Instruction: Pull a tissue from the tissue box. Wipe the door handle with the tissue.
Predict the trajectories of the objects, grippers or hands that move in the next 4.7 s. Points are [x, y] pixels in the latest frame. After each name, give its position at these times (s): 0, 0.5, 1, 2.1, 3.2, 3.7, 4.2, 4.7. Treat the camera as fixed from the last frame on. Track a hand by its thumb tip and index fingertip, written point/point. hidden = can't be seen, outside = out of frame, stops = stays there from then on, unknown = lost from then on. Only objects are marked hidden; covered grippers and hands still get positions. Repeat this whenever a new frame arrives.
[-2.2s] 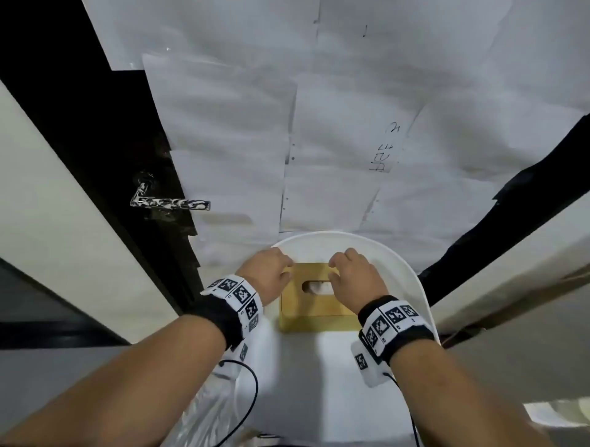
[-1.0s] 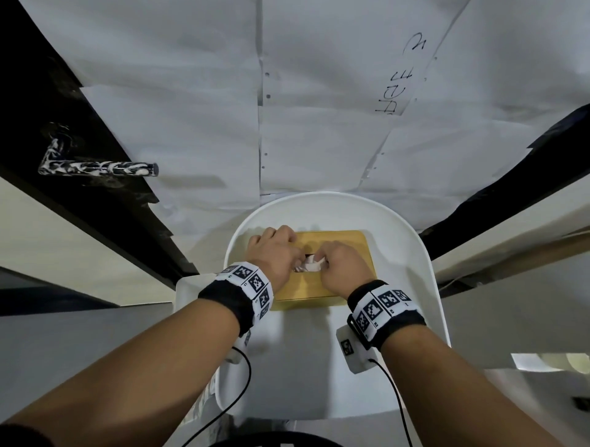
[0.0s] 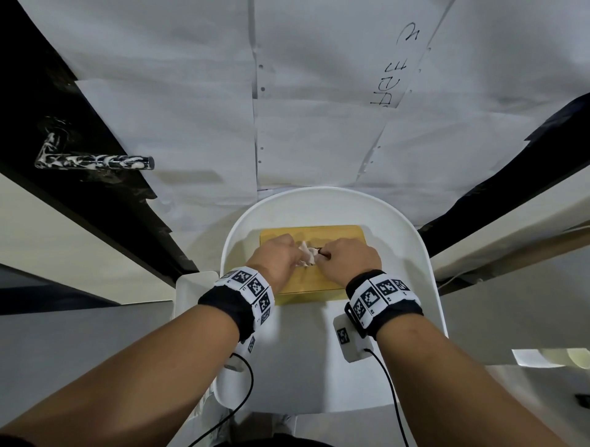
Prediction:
white tissue: [308, 253] [316, 251] [320, 250] [310, 251] [304, 244] [286, 217] [217, 207] [87, 220]
left hand: [295, 262]/[307, 256] [293, 261]/[307, 255] [295, 267]/[311, 260] [289, 240]/[294, 241] [296, 237]/[295, 229] [272, 212]/[275, 229] [204, 199]/[207, 206] [87, 187]/[84, 192]
right hand: [323, 253]/[325, 262] [324, 257]/[318, 245] [334, 238]/[331, 238] [331, 256]/[311, 245] [314, 237]/[314, 236] [301, 203]/[300, 208] [246, 189]/[241, 172] [115, 201]/[122, 203]

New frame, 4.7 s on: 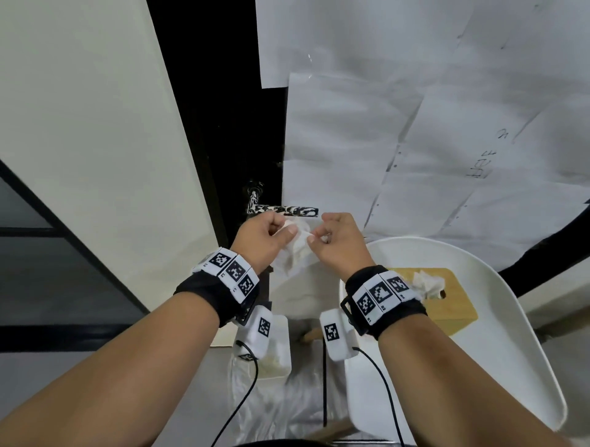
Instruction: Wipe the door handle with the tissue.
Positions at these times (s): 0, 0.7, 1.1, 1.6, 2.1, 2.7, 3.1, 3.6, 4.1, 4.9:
white tissue: [297, 247] [307, 234] [310, 221] [306, 213] [303, 215] [304, 215] [306, 215] [308, 214] [298, 214] [299, 216]
left hand: [293, 226]/[289, 229] [267, 195]/[265, 192] [233, 186]/[220, 178] [221, 172]/[194, 170] [218, 175]/[196, 172] stops
right hand: [308, 236]/[310, 238] [326, 215]/[315, 215] [328, 199]/[317, 199] [312, 215]/[308, 196] [312, 211]/[302, 209] [310, 212]/[307, 210] [321, 212]/[314, 212] [323, 210]/[316, 213] [318, 215]/[310, 219] [321, 216]/[309, 218]

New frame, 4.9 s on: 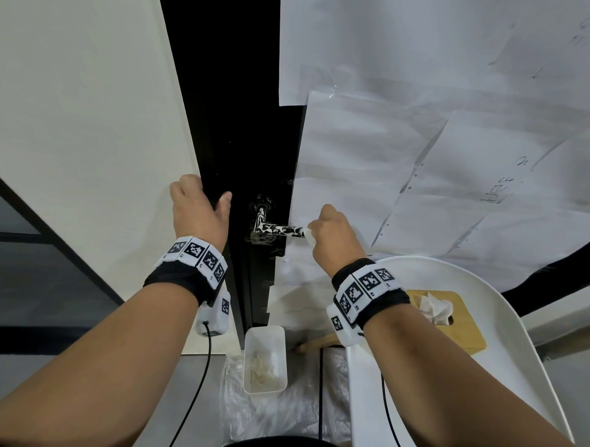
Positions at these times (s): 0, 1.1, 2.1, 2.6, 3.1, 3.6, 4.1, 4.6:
white tissue: [309, 237] [320, 236] [299, 235] [305, 233] [294, 235] [303, 235] [305, 235] [318, 245]
right hand: [333, 238]/[319, 239] [343, 241]/[329, 244] [324, 241]/[306, 238] [315, 223]/[302, 225] [317, 238]/[302, 236] [324, 240]/[312, 242] [325, 237]/[306, 229] [336, 243]/[330, 250]

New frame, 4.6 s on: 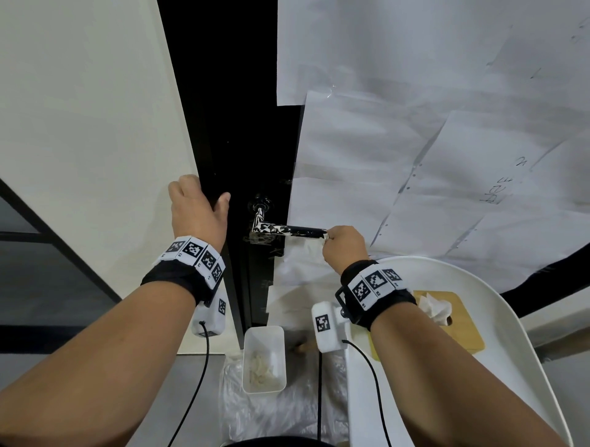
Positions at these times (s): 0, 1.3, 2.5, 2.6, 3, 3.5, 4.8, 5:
white tissue: [316, 245] [322, 232] [295, 229] [295, 231] [294, 227] [287, 222] [287, 209] [290, 207]
left hand: [224, 194]/[200, 188] [224, 194]/[200, 189] [225, 195]/[200, 189] [225, 195]/[200, 189] [228, 199]/[199, 179] [243, 202]/[240, 189] [263, 194]/[271, 196] [268, 194]/[276, 194]
right hand: [335, 243]/[328, 250] [332, 228]/[322, 225] [313, 235]/[304, 229] [310, 239]/[301, 231] [311, 224]/[301, 217] [304, 213]/[291, 208] [319, 202]/[312, 203] [322, 199]/[314, 198]

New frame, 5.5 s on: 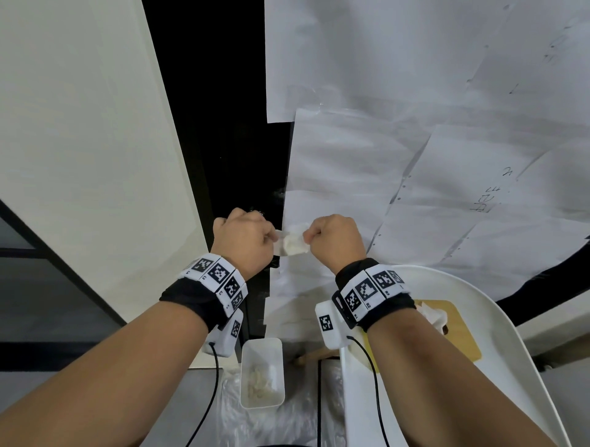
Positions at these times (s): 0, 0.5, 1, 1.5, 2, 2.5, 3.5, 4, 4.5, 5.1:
white tissue: [292, 242] [299, 238] [296, 240] [289, 239] [290, 239] [285, 237] [278, 241] [276, 242] [261, 238] [253, 237]
left hand: [266, 235]/[279, 237] [288, 254]/[286, 250] [276, 252]/[289, 245] [273, 252]/[278, 249] [268, 255]/[277, 245] [270, 254]/[272, 243] [254, 256]/[269, 241] [258, 260]/[270, 247] [246, 249]/[255, 240] [242, 246]/[250, 236]
right hand: [325, 238]/[304, 240] [313, 238]/[307, 233] [313, 237]/[306, 232] [306, 241]/[306, 239] [307, 242]/[307, 239] [309, 242]/[306, 240] [314, 243]/[306, 239] stops

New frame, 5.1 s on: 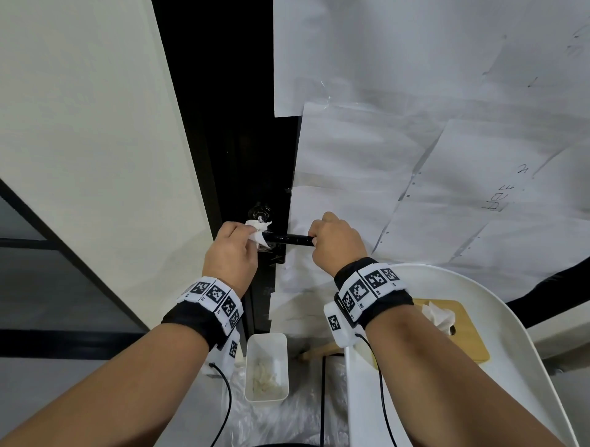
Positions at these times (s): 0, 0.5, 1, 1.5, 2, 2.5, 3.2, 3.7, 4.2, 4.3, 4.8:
white tissue: [259, 232] [263, 230] [265, 230] [260, 229] [266, 231] [263, 231] [260, 234] [267, 222] [282, 235] [281, 235] [285, 240]
left hand: [248, 241]/[255, 231] [264, 232]/[262, 236] [270, 224]/[257, 222] [251, 220]/[251, 221] [262, 224]/[253, 229] [254, 224]/[255, 236] [249, 231]/[253, 243] [254, 222]/[258, 212] [273, 232]/[271, 226] [269, 232]/[272, 228] [280, 246]/[278, 239]

